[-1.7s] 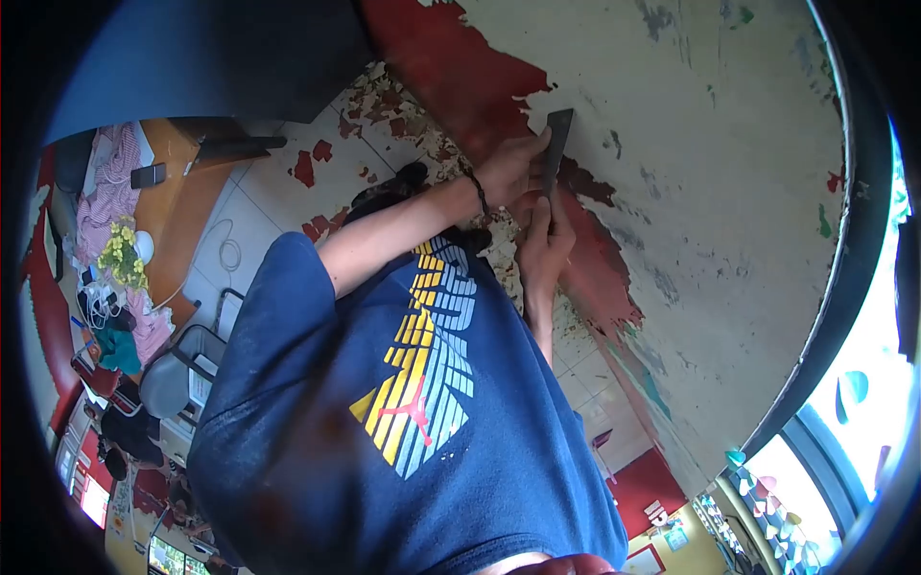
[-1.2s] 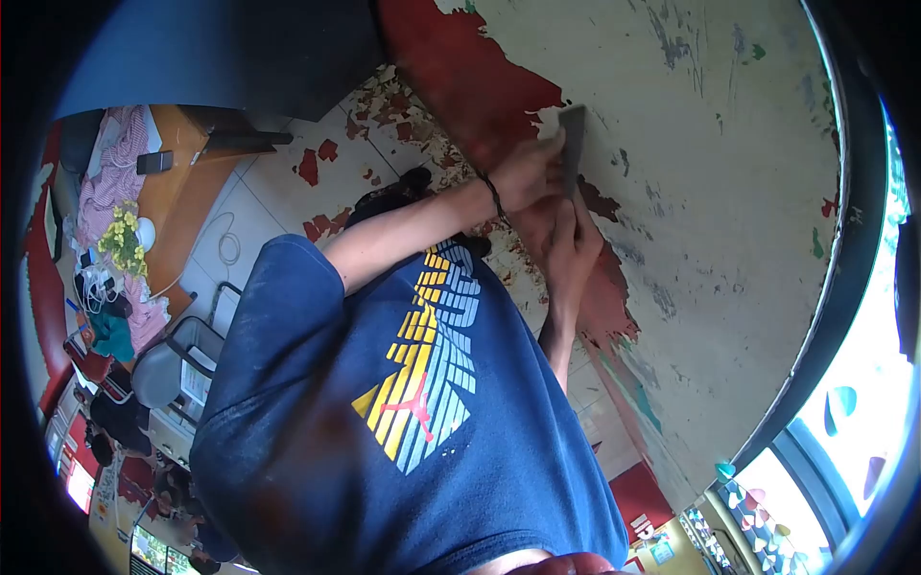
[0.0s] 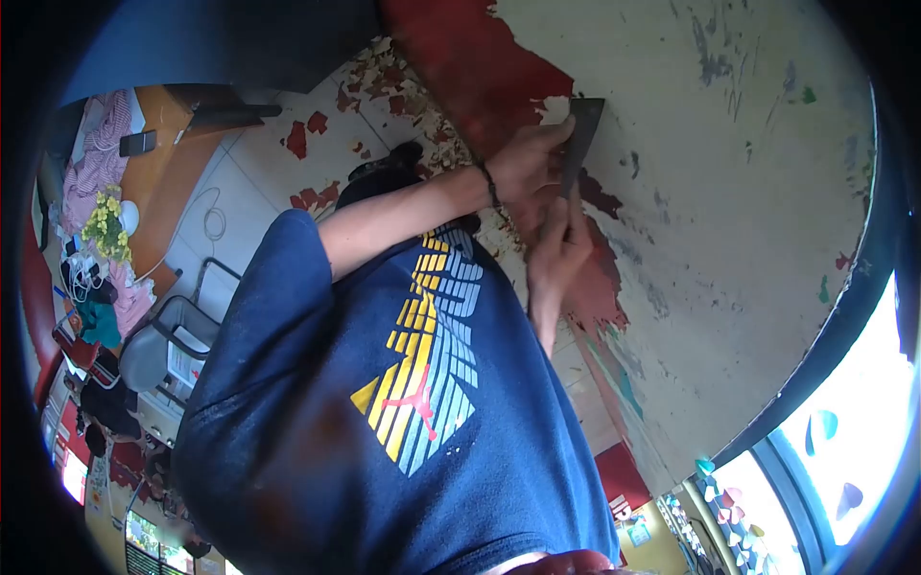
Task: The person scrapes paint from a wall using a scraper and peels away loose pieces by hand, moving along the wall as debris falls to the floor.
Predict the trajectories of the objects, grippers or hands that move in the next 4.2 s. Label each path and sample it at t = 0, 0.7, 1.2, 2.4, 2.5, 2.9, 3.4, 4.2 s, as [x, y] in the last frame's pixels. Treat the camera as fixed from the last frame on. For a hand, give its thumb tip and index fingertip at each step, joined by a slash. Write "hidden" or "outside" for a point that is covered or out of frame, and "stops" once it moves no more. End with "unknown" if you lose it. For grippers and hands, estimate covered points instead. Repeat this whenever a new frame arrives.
metal paint scraper: [578, 145] [574, 128] [583, 135] [586, 140] [573, 126] [587, 150] [592, 161] [580, 139]
left hand: [568, 122]/[583, 144] [568, 110]/[587, 126] [567, 99]/[590, 119] [572, 105]/[591, 128] [568, 103]/[587, 125] [576, 115]/[593, 139] [581, 127]/[596, 150] [568, 104]/[587, 124]
right hand: [562, 204]/[561, 180] [568, 193]/[574, 166] [567, 188]/[572, 162] [569, 195]/[579, 167] [561, 192]/[570, 164] [569, 201]/[577, 172] [569, 214]/[582, 184] [558, 194]/[568, 165]

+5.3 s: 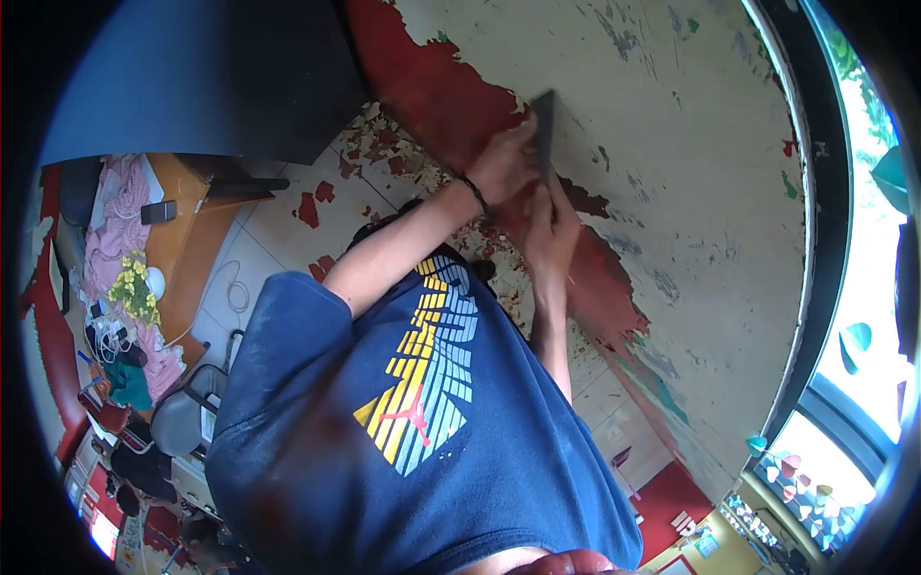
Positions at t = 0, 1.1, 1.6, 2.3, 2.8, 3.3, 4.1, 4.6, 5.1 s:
metal paint scraper: [544, 138] [546, 158] [543, 156] [545, 149] [548, 152] [547, 149] [543, 151] [540, 144] [536, 145]
left hand: [529, 114]/[551, 129] [537, 139]/[552, 156] [536, 134]/[550, 150] [535, 133]/[548, 150] [535, 130]/[553, 147] [533, 127]/[554, 144] [533, 128]/[552, 144] [531, 123]/[555, 141] [532, 126]/[546, 142]
right hand: [544, 192]/[547, 169] [546, 210]/[551, 187] [540, 209]/[542, 189] [541, 204]/[547, 179] [548, 201]/[551, 177] [544, 195]/[547, 170] [536, 197]/[543, 174] [541, 195]/[547, 171] [536, 198]/[540, 173]

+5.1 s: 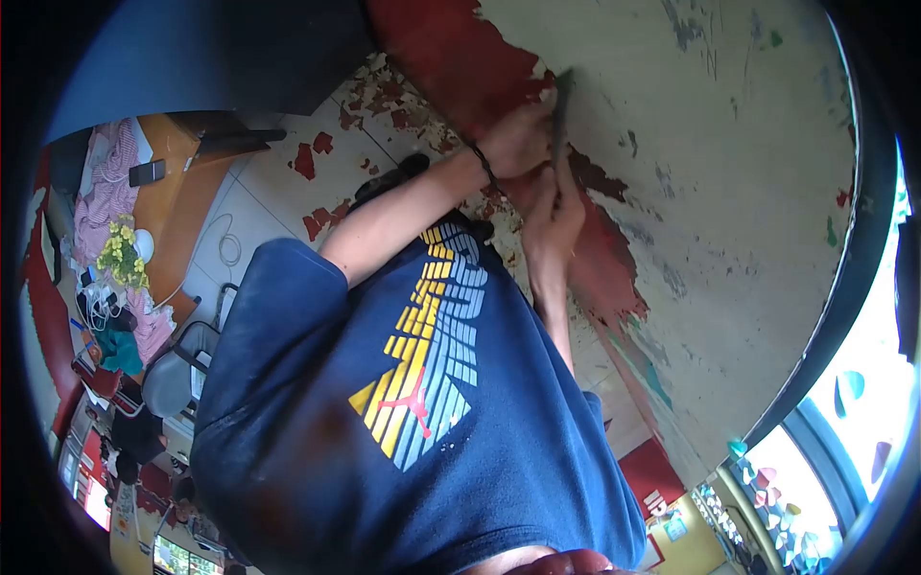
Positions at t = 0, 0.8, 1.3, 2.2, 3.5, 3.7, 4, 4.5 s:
metal paint scraper: [560, 119] [556, 105] [573, 138] [588, 166] [576, 123] [585, 127] [581, 136] [590, 152]
left hand: [558, 97]/[570, 116] [552, 83]/[568, 103] [549, 89]/[561, 111] [467, 116]/[448, 107] [525, 60]/[530, 73] [527, 62]/[530, 75] [524, 70]/[522, 80] [541, 74]/[544, 88]
right hand: [555, 177]/[562, 150] [558, 168]/[564, 141] [571, 199]/[577, 168] [586, 218]/[591, 192] [594, 185]/[595, 160] [597, 174]/[595, 151] [591, 180]/[597, 156] [597, 196]/[605, 179]

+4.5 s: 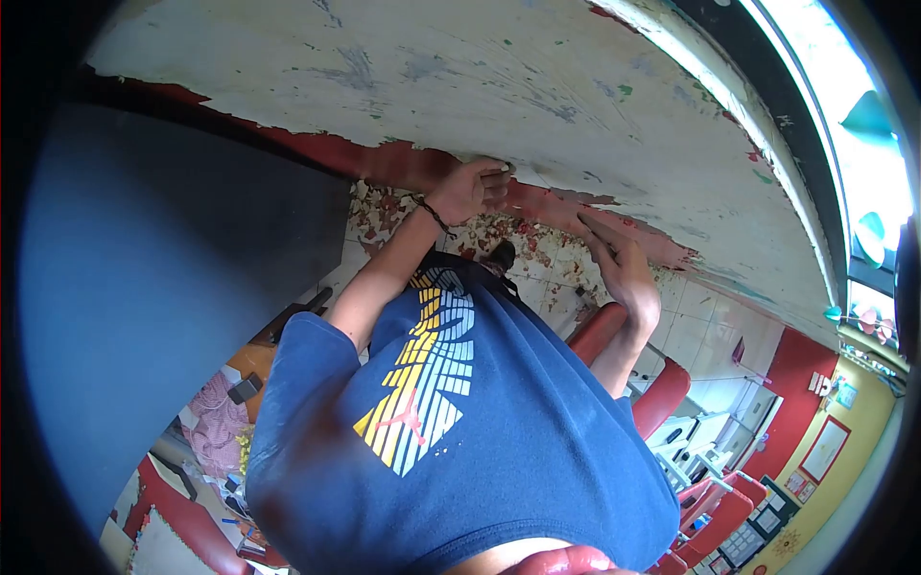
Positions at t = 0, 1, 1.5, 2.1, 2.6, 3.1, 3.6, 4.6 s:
metal paint scraper: [567, 207] [566, 218] [562, 220] [566, 220] [561, 210] [566, 214] [558, 207] [519, 191]
left hand: [493, 162]/[503, 171] [497, 165]/[504, 170] [503, 165]/[505, 175] [498, 167]/[503, 172] [481, 166]/[479, 180] [475, 183]/[469, 200] [487, 173]/[483, 176] [460, 163]/[454, 178]
right hand: [591, 239]/[590, 216] [592, 250]/[588, 232] [586, 258]/[583, 239] [589, 256]/[588, 237] [589, 249]/[587, 231] [586, 251]/[586, 232] [583, 243]/[580, 221] [546, 222]/[545, 201]

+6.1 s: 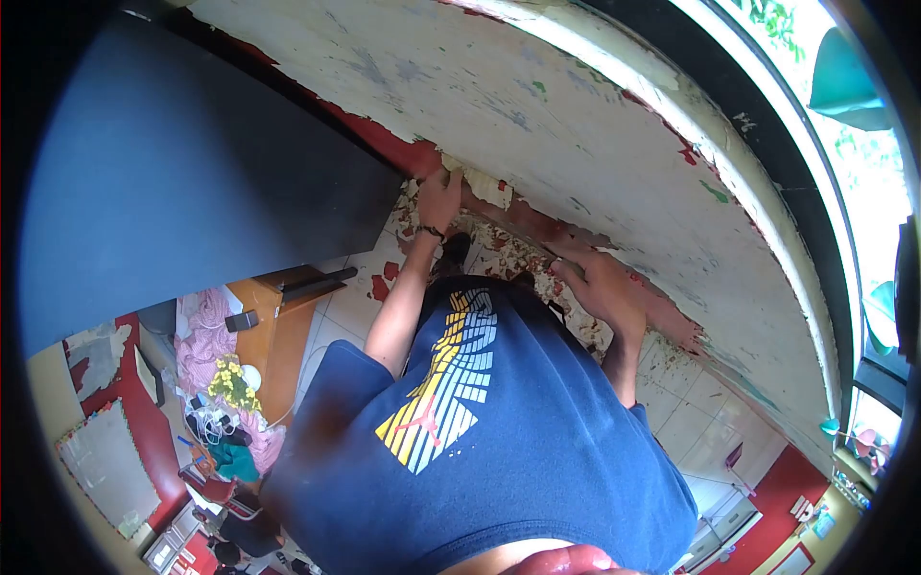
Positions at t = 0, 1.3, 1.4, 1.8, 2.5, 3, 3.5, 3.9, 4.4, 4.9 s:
metal paint scraper: [530, 241] [494, 228] [490, 226] [481, 228] [478, 234] [473, 235] [480, 225] [478, 221] [475, 220] [468, 230]
left hand: [456, 170]/[453, 178] [447, 159]/[433, 157] [447, 157]/[434, 156] [443, 157]/[435, 155] [439, 170]/[432, 171] [444, 158]/[439, 158] [445, 166]/[439, 170] [444, 165]/[448, 170] [455, 162]/[461, 170] [450, 166]/[457, 176]
right hand: [560, 268]/[556, 245] [520, 259]/[521, 242] [513, 258]/[514, 239] [502, 260]/[505, 241] [499, 267]/[504, 245] [491, 265]/[499, 244] [497, 259]/[506, 234] [495, 255]/[503, 229] [492, 253]/[501, 227] [487, 262]/[498, 239]

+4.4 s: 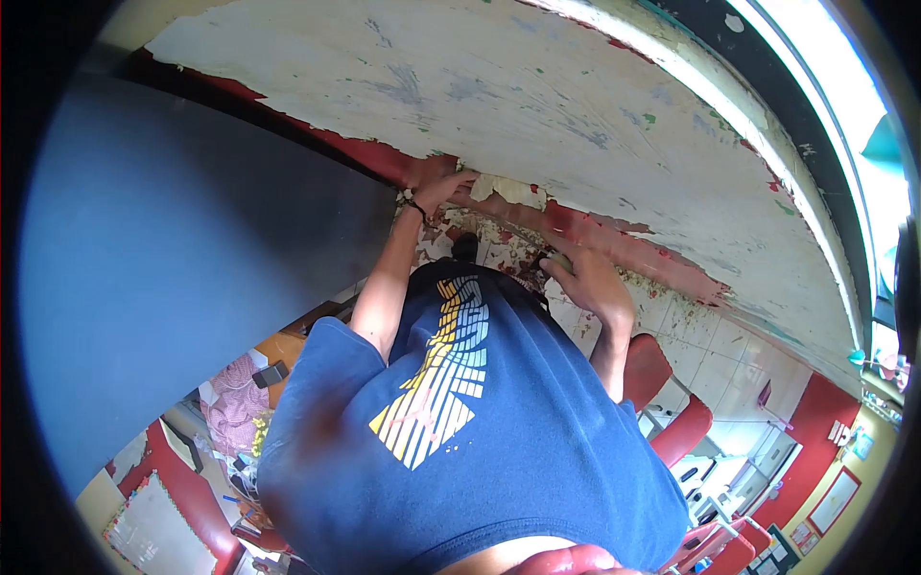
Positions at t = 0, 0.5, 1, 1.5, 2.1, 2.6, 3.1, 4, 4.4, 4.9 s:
metal paint scraper: [524, 233] [517, 244] [520, 243] [529, 246] [549, 251] [593, 255] [597, 249] [600, 244] [587, 225] [545, 210]
large cream and red paint flake: [508, 190] [508, 190] [508, 189] [519, 194] [509, 194] [506, 193] [504, 195] [501, 197] [496, 201] [490, 202]
left hand: [473, 171]/[478, 177] [469, 176]/[476, 184] [481, 177]/[485, 178] [484, 181]/[499, 183] [477, 184]/[493, 184] [521, 186]/[513, 218] [517, 195]/[517, 212] [519, 206]/[502, 226] [510, 218]/[502, 225] [505, 220]/[488, 232]
right hand: [549, 264]/[550, 235] [545, 274]/[548, 248] [547, 272]/[550, 246] [555, 277]/[560, 252] [570, 280]/[574, 256] [600, 280]/[607, 257] [607, 278]/[615, 256] [611, 269]/[619, 247] [599, 255]/[604, 231] [551, 215]/[552, 204]

